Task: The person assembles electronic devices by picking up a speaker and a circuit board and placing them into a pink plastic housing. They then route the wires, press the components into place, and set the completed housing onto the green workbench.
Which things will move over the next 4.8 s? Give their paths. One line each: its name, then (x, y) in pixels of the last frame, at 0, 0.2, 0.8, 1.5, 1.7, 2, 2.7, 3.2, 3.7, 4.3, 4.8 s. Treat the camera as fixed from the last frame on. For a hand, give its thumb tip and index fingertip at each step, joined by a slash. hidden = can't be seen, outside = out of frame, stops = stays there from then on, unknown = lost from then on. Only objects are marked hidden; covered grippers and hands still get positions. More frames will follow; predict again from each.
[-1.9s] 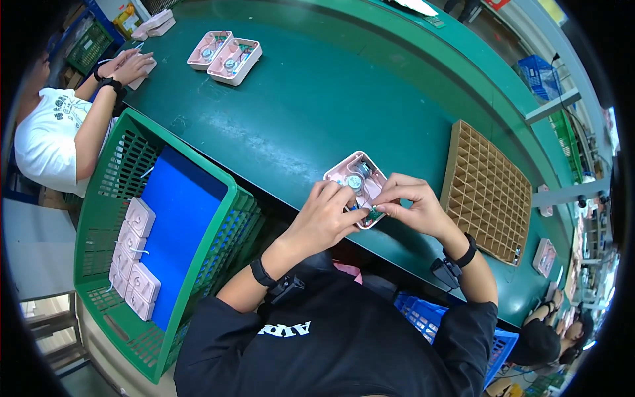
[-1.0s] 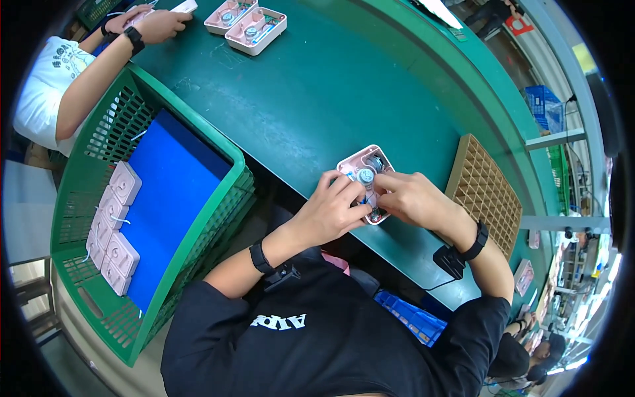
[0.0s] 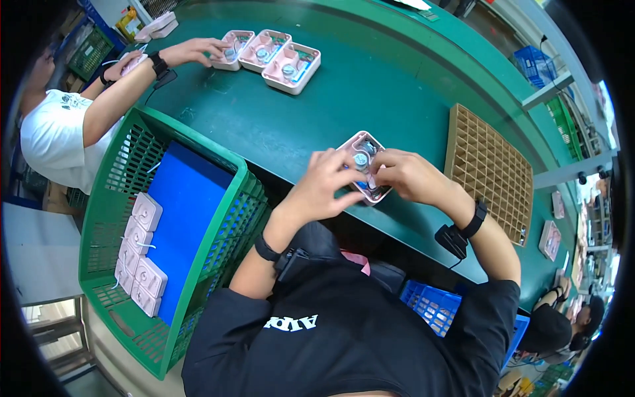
pink plastic housing: (363, 168) (370, 169) (399, 143) (507, 85) stops
pink plastic housing: (292, 67) (292, 67) (298, 69) (342, 121) (375, 149) (379, 154) (383, 160) (383, 160) (383, 160) (375, 167) (375, 167)
small dark round wired component: hidden hidden hidden hidden (515, 238) (514, 236) (374, 165) (363, 199) (372, 178) (353, 154) (359, 154)
left hand: (362, 195)/(363, 183) (342, 163)/(340, 147) (307, 97)/(291, 84) (313, 150)/(310, 144) (341, 175)/(341, 169) (351, 183)/(350, 177) (378, 184)/(379, 152) (362, 208)/(362, 156) (366, 184)/(371, 173) (357, 157)/(354, 148) (357, 158)/(356, 152)
right hand: (387, 186)/(384, 183) (393, 192)/(389, 179) (363, 186)/(377, 138) (526, 197)/(532, 200) (525, 243)/(522, 252) (520, 246)/(516, 257) (435, 152)/(410, 169) (363, 209)/(362, 185) (371, 191)/(376, 167) (369, 200)/(399, 136) (366, 201)/(395, 137)

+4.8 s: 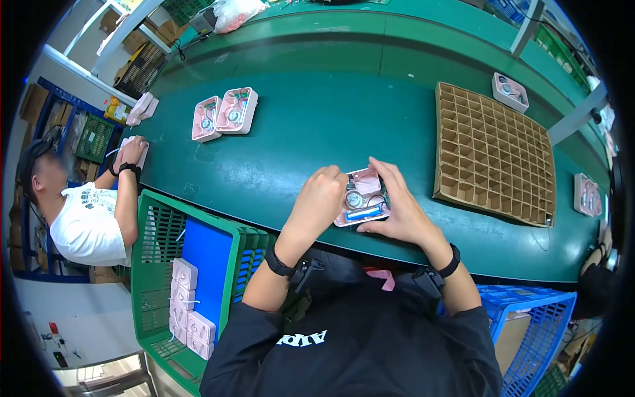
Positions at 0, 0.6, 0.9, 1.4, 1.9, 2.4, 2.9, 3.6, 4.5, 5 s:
small dark round wired component: (348, 183) (352, 169) (352, 168) (351, 171) (354, 170) stops
left hand: (343, 190)/(341, 185) (362, 226)/(369, 208) (363, 224)/(371, 206) (366, 224)/(374, 204) (367, 226)/(372, 203) (369, 224)/(371, 199) (371, 222)/(364, 202) (372, 220)/(365, 204) stops
right hand: (360, 233)/(370, 161) (398, 210)/(387, 198) (392, 205)/(389, 197) (380, 186)/(369, 177) (380, 198)/(374, 194) (385, 201)/(382, 196) (378, 203)/(378, 195) (382, 205)/(380, 199) stops

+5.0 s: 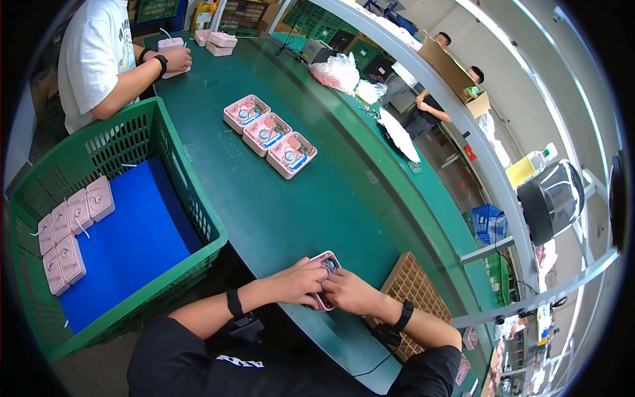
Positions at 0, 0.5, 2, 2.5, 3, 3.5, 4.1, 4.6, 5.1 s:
pink plastic housing: (325, 280) (319, 279) (477, 292) stops
pink plastic housing: (292, 155) (292, 155) (340, 294) (351, 294) (351, 294) (351, 294) (344, 296) (339, 296) (337, 294)
small dark round wired component: hidden hidden (416, 368) (405, 303) (305, 294) (321, 296) (318, 274) stops
left hand: (316, 309)/(318, 294) (321, 229)/(314, 225) (306, 308)/(314, 305) (326, 307)/(339, 290) (310, 310)/(316, 285) (315, 300)/(325, 293) (320, 280)/(323, 274) (315, 277)/(318, 272) (318, 275)/(319, 271)
right hand: (333, 303)/(336, 298) (314, 298)/(320, 270) (417, 375)/(416, 380) (427, 320)/(414, 337) (343, 312)/(340, 312) (321, 303)/(334, 291) (321, 316)/(361, 290) stops

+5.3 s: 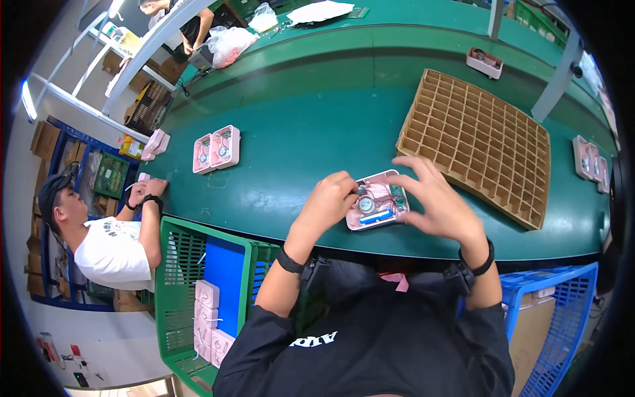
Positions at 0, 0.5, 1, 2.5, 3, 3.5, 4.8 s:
pink plastic housing: (375, 200) (375, 199) (376, 199) (367, 193) (364, 190) (360, 191) (363, 184)
small dark round wired component: (359, 188) (366, 183) (368, 180) (360, 175) (358, 174) (357, 176) hidden
left hand: (355, 194)/(353, 190) (358, 190)/(358, 180) (360, 186)/(363, 180) (366, 215)/(371, 207) (366, 219)/(368, 212) (364, 224)/(361, 218) (358, 215)/(359, 207)
right hand: (403, 216)/(391, 176) (400, 192)/(392, 192) (375, 176)/(368, 171) (385, 206)/(383, 201) (382, 204)/(382, 200) (377, 213)/(377, 204) (376, 201)/(369, 196)

